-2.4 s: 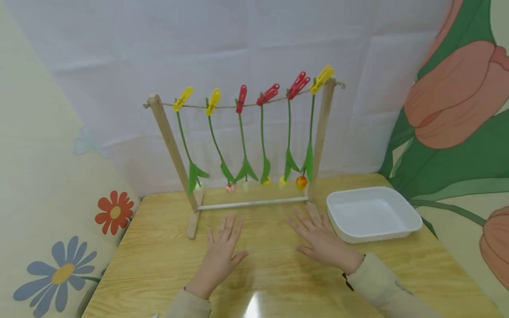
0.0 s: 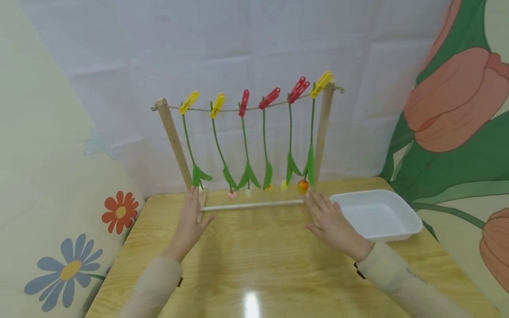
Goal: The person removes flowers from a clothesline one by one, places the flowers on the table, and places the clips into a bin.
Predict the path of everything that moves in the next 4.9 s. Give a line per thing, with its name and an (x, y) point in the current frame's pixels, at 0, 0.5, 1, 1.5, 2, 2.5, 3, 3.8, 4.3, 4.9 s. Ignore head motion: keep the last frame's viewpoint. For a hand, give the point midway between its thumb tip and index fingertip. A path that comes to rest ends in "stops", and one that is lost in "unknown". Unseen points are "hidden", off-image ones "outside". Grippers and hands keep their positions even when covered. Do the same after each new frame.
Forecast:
left hand: (206, 203) (195, 186) (188, 173) (179, 164) (172, 157) (169, 150) (173, 145) (179, 150) stops
right hand: (308, 211) (315, 193) (326, 179) (335, 162) (335, 151) (333, 136) (330, 129) stops

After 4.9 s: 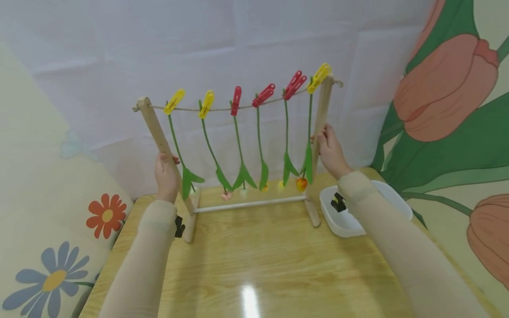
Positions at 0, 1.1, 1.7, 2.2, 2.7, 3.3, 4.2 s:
left hand: (167, 153) (166, 149) (165, 146) (158, 151) (150, 158) (164, 151) (176, 133)
right hand: (322, 126) (322, 127) (322, 127) (325, 136) (326, 134) (300, 122) (232, 92)

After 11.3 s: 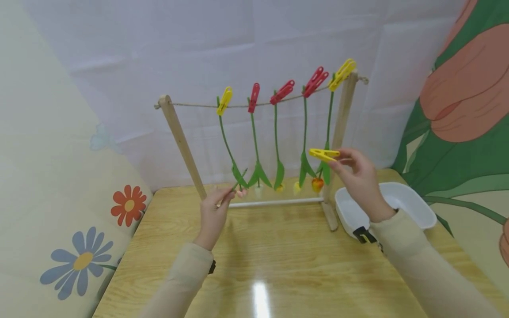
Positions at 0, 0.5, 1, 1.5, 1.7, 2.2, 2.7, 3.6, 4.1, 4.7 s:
yellow clothespin: (324, 155) (333, 161) (340, 164) (345, 169) (348, 171) (354, 177) (356, 186) (357, 193) (357, 201) (359, 210)
white tulip with green stem: (229, 193) (237, 198) (245, 202) (250, 205) (252, 207) (250, 215) (247, 225) (248, 230) stops
left hand: (236, 193) (244, 197) (252, 202) (258, 205) (260, 207) (265, 215) (273, 223) (278, 228) (278, 232) (279, 234)
right hand: (336, 158) (343, 164) (351, 167) (357, 173) (359, 175) (365, 180) (368, 188) (367, 195) (365, 202) (366, 213)

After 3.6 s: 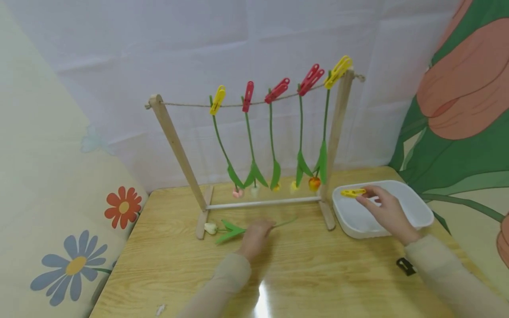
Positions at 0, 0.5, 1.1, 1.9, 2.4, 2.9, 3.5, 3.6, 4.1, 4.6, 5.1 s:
yellow clothespin: (354, 193) (354, 200) (356, 209) (351, 215) (348, 218) (354, 222) (357, 226) stops
left hand: (275, 228) (275, 232) (276, 235) (276, 238) (275, 240) (275, 241) (275, 242) (273, 240) (263, 234) (255, 223) (252, 215)
right hand: (364, 194) (362, 201) (363, 212) (358, 218) (354, 222) (364, 223) (363, 226) (363, 225) (365, 218) (364, 216) (355, 216)

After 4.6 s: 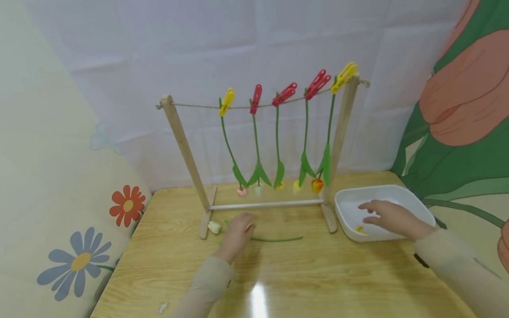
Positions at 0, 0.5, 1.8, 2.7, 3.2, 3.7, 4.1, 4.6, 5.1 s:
left hand: (259, 224) (256, 215) (247, 192) (239, 178) (235, 168) (230, 157) (228, 146) (233, 136) (233, 142)
right hand: (366, 218) (357, 218) (333, 206) (324, 198) (317, 188) (314, 186) (311, 183) (297, 165) (276, 144)

